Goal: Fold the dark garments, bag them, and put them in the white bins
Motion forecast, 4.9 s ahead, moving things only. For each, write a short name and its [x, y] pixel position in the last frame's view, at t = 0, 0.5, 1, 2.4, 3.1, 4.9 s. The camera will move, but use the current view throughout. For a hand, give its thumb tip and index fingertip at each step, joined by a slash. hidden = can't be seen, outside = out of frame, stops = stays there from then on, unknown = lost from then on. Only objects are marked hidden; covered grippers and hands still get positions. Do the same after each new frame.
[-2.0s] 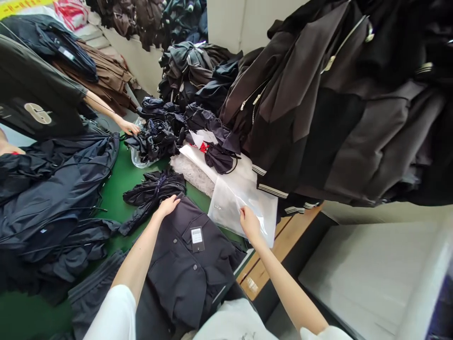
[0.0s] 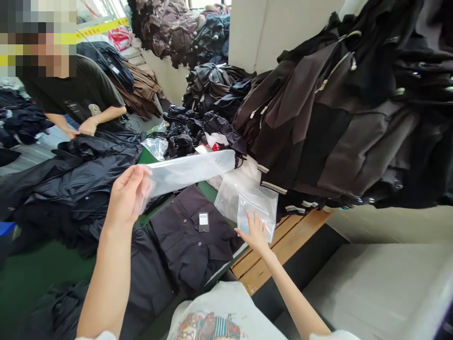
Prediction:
clear plastic zip bag: [190, 171] [53, 311] [128, 271] [110, 278] [117, 282] [137, 285]
left hand: [145, 166]/[150, 175] outside unknown
right hand: [238, 226]/[245, 210] [153, 237]/[133, 251] [161, 256]/[171, 253] [128, 315]/[135, 318] [149, 286]/[158, 282] [176, 240]/[177, 234]

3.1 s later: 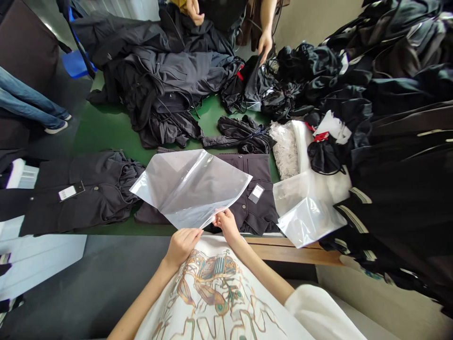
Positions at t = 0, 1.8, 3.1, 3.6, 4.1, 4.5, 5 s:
clear plastic zip bag: [191, 189] [203, 202] [239, 132] [238, 136] [240, 139] stops
left hand: [199, 235]/[202, 233] [187, 254]/[190, 253] [220, 147]/[218, 147] [221, 152]/[219, 153] [220, 163]/[216, 159] [215, 156]/[215, 159] [211, 162]/[210, 158]
right hand: [215, 210]/[218, 211] [259, 196]/[255, 191] [265, 150]/[264, 153] [262, 159]/[263, 160] [266, 160]/[265, 159] [272, 158]/[275, 153] [275, 164]/[269, 159]

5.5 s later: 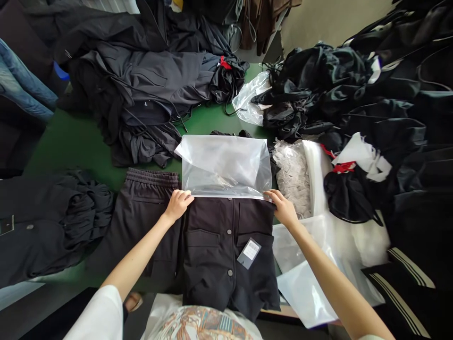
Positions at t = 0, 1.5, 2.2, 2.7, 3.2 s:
clear plastic zip bag: [226, 166] [232, 170] [230, 171] [230, 189] [231, 201]
left hand: [189, 199]/[194, 201] [199, 205]/[197, 208] [188, 195]/[189, 190] [184, 221]/[187, 214] [184, 239]/[188, 234]
right hand: [272, 204]/[262, 194] [267, 202]/[267, 202] [266, 210]/[267, 211] [273, 232]/[275, 235] [277, 250]/[282, 253]

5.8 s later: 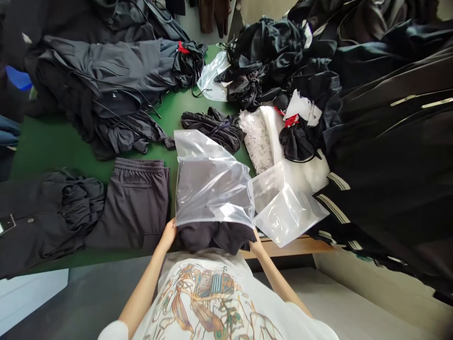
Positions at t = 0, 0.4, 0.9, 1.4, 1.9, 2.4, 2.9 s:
clear plastic zip bag: [212, 185] [212, 210] [207, 226] [209, 216] [212, 214] [213, 211] [213, 208]
folded dark buttoned jacket with tag: [214, 207] [212, 227] [207, 225] [210, 208] [214, 204] stops
left hand: [180, 219]/[182, 218] [178, 256]/[178, 248] [169, 268]/[171, 266] [174, 251]/[172, 249] [169, 260]/[171, 257] [170, 256]/[171, 255] [170, 252]/[170, 254]
right hand: [245, 231]/[241, 227] [244, 258]/[240, 260] [241, 278]/[236, 269] [246, 259]/[245, 260] [178, 272]/[179, 269] [167, 259]/[168, 263] [211, 256]/[209, 257]

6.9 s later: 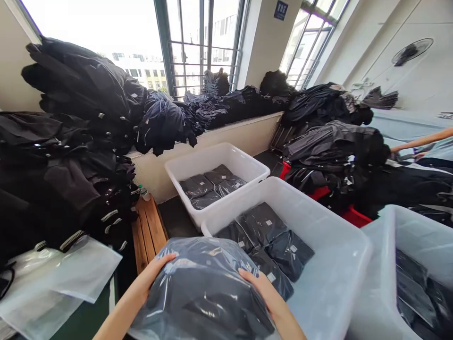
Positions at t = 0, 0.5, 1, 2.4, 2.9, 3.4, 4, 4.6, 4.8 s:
clear plastic zip bag: [202, 288] [211, 170] [205, 167] hidden hidden hidden hidden hidden hidden
folded dark buttoned jacket with tag: [202, 288] [211, 167] [204, 165] hidden hidden hidden hidden hidden hidden
smartphone: hidden hidden hidden hidden hidden hidden [97, 261] outside outside
right hand: [241, 268]/[235, 269] [228, 159]/[228, 164] [212, 166]/[212, 171] [84, 339]/[80, 324] unknown

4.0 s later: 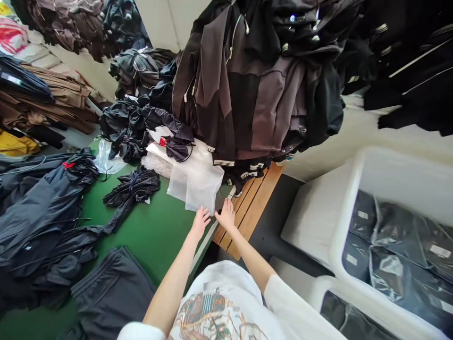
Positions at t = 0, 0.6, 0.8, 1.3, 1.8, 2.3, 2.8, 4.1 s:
smartphone: [224, 195] [195, 240] [193, 243] stops
left hand: [201, 207]/[206, 206] [183, 277]/[168, 268] [186, 277]/[169, 268] stops
right hand: [218, 209]/[225, 197] [198, 257]/[204, 241] [199, 257]/[205, 247] [196, 258]/[204, 248] [195, 257]/[204, 248] [195, 256]/[204, 248] [194, 252]/[202, 245] [195, 254]/[197, 236]

